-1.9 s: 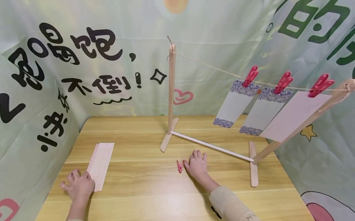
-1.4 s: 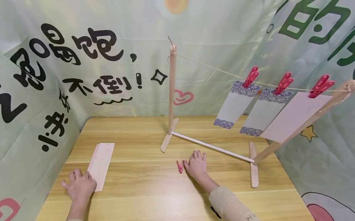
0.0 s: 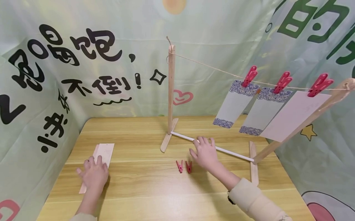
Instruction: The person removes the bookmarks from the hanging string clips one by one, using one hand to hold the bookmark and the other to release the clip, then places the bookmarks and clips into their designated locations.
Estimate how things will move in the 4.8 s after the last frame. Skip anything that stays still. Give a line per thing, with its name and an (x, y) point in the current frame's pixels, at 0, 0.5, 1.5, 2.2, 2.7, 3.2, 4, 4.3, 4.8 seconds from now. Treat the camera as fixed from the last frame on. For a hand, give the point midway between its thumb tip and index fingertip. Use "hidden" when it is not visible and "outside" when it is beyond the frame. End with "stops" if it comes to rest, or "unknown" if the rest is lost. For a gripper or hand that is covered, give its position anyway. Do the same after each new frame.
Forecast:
left hand: (103, 162) (124, 151) (154, 133) (181, 127) (197, 123) (209, 118) (220, 118) (221, 118) (220, 123)
right hand: (195, 147) (199, 138) (225, 106) (246, 82) (255, 74) (256, 71) stops

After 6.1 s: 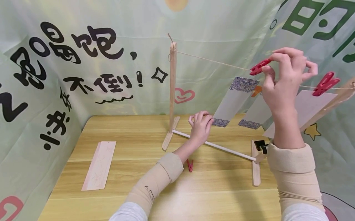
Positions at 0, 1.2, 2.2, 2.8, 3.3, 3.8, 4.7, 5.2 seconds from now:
pale bookmark with blue patterned ends: (234, 102) (214, 107) (182, 117) (170, 125) (157, 129) (143, 134) (122, 145) (116, 154)
red clothespin: (260, 67) (252, 85) (231, 113) (221, 124) (216, 132) (211, 141) (205, 151) (203, 157)
left hand: (217, 120) (200, 123) (174, 134) (163, 142) (151, 147) (138, 153) (115, 163) (108, 171)
right hand: (274, 58) (262, 81) (235, 113) (224, 126) (218, 134) (212, 142) (206, 152) (203, 159)

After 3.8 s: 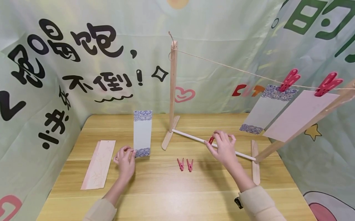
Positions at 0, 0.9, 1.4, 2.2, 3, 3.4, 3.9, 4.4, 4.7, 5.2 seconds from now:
pale bookmark with blue patterned ends: (143, 134) (121, 144) (116, 153) (109, 161) stops
red clothespin: (211, 141) (205, 150) (203, 157) (200, 163) (197, 170) stops
left hand: (138, 152) (115, 163) (107, 170) (98, 175) (94, 176) (94, 176) (94, 177) (95, 175) (104, 167) (128, 153)
right hand: (212, 141) (206, 152) (203, 158) (202, 163) (201, 163) (201, 161) (201, 160) (204, 160) (205, 153) (208, 141)

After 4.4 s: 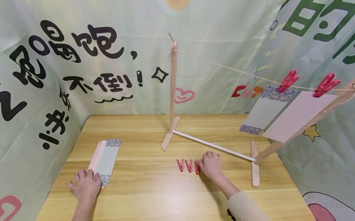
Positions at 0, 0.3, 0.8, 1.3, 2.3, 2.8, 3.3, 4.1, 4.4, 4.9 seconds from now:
left hand: (95, 175) (104, 167) (128, 154) (150, 144) (191, 127) (208, 121) (220, 119) (242, 120) (247, 121) (246, 122)
right hand: (203, 160) (205, 154) (208, 141) (215, 129) (256, 93) (278, 76) (294, 71) (298, 72) (300, 74) (301, 74)

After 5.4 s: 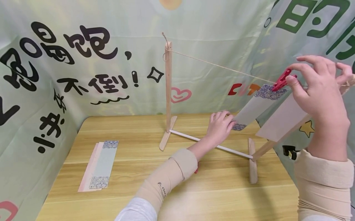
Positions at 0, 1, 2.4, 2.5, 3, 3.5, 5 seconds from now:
pale bookmark with blue patterned ends: (255, 108) (251, 107) (224, 105) (221, 106) (209, 111) (195, 115) (159, 132)
red clothespin: (282, 80) (286, 76) (292, 73) (292, 74) (280, 86) (262, 100) (226, 132)
left hand: (240, 122) (237, 121) (215, 120) (213, 121) (200, 125) (189, 129) (155, 146)
right hand: (296, 71) (301, 68) (310, 66) (309, 68) (295, 81) (271, 99) (227, 133)

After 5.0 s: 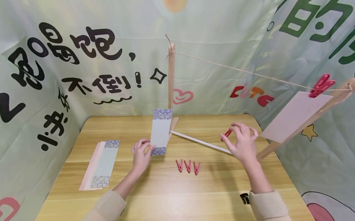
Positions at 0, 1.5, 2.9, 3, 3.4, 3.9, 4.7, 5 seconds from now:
pale bookmark with blue patterned ends: (161, 133) (125, 150) (112, 160) stops
red clothespin: (227, 134) (213, 155) (208, 167) (208, 167) (207, 169) stops
left hand: (156, 146) (118, 162) (103, 169) (102, 169) (102, 170) stops
right hand: (229, 135) (214, 157) (210, 165) (211, 165) (210, 166) (209, 165) (210, 162) (210, 162)

